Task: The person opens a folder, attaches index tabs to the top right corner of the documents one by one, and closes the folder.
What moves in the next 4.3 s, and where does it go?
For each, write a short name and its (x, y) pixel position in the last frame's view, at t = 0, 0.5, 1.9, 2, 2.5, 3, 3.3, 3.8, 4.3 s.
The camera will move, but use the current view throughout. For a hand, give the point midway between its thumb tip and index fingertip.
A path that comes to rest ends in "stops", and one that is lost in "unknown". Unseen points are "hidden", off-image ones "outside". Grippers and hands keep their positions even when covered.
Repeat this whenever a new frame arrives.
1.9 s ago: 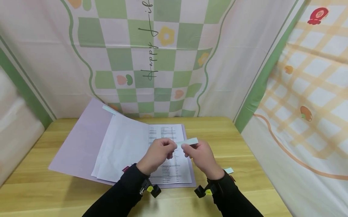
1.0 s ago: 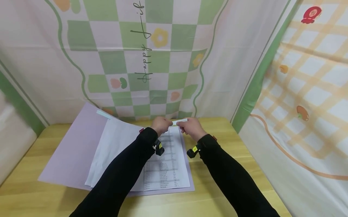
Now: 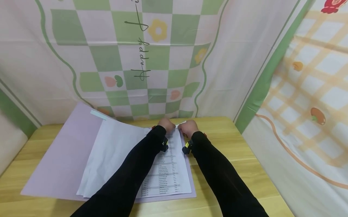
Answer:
left hand: (178, 128) (178, 129) (176, 128) (176, 130) (176, 129) (176, 130) (176, 141) (178, 159) (184, 164)
right hand: (186, 130) (186, 132) (185, 130) (186, 131) (189, 131) (193, 130) (195, 145) (192, 165) (192, 166)

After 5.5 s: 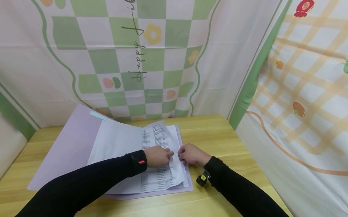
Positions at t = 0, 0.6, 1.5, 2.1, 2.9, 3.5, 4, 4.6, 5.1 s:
printed sheet with dense table: (162, 158) (161, 158) (156, 158) (140, 158) (117, 160) stops
left hand: (171, 162) (183, 155) (166, 161) (141, 164) (105, 164) (100, 166) unknown
right hand: (185, 157) (182, 154) (181, 164) stops

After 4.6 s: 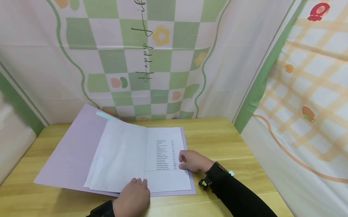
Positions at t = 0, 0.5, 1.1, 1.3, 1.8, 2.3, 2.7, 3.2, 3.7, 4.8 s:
pad of light blue index tabs: (231, 174) (231, 174) (231, 174) (223, 179) (225, 178) (222, 172) (191, 161) (155, 168) (136, 168) (134, 166)
left hand: (150, 199) (153, 198) (153, 198) (154, 199) (153, 201) (157, 200) (174, 173) (166, 154) (159, 156) (149, 153)
right hand: (186, 166) (187, 166) (220, 168) (227, 175) (230, 179) (228, 173) (196, 162) (170, 157) (169, 156) (177, 158)

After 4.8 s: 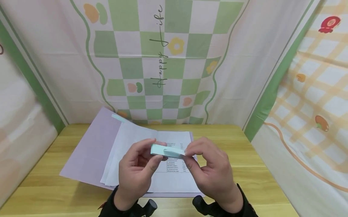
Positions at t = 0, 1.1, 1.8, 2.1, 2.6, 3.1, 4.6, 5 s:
light blue index tab: (175, 152) (209, 150) (210, 151) (212, 150) (210, 148) (197, 145) (193, 122) (191, 126)
pad of light blue index tabs: (166, 151) (213, 187) (223, 183) (220, 182) stops
left hand: (165, 151) (215, 191) (226, 197) (226, 190) (196, 146) (192, 147) (191, 125) (190, 129)
right hand: (191, 157) (217, 155) (220, 158) (222, 156) (217, 151) (202, 147) (198, 126) (197, 130)

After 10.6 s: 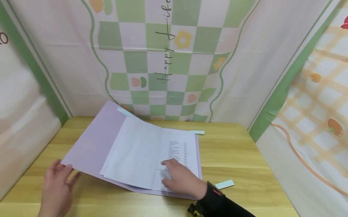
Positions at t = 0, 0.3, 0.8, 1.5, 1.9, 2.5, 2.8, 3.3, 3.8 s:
printed sheet with dense table: (137, 153) (137, 153) (136, 153) (141, 148) (149, 145) (165, 146) (173, 151) (176, 157) (176, 157)
white document sheet: hidden hidden hidden (119, 148) (127, 146) (152, 147) (156, 151) (147, 148) (147, 148)
left hand: (72, 160) (91, 163) (93, 166) (93, 171) (93, 172) (93, 172) stops
right hand: (168, 172) (144, 180) (141, 177) (153, 181) (156, 178) (170, 176) (174, 177) (170, 207) (148, 180)

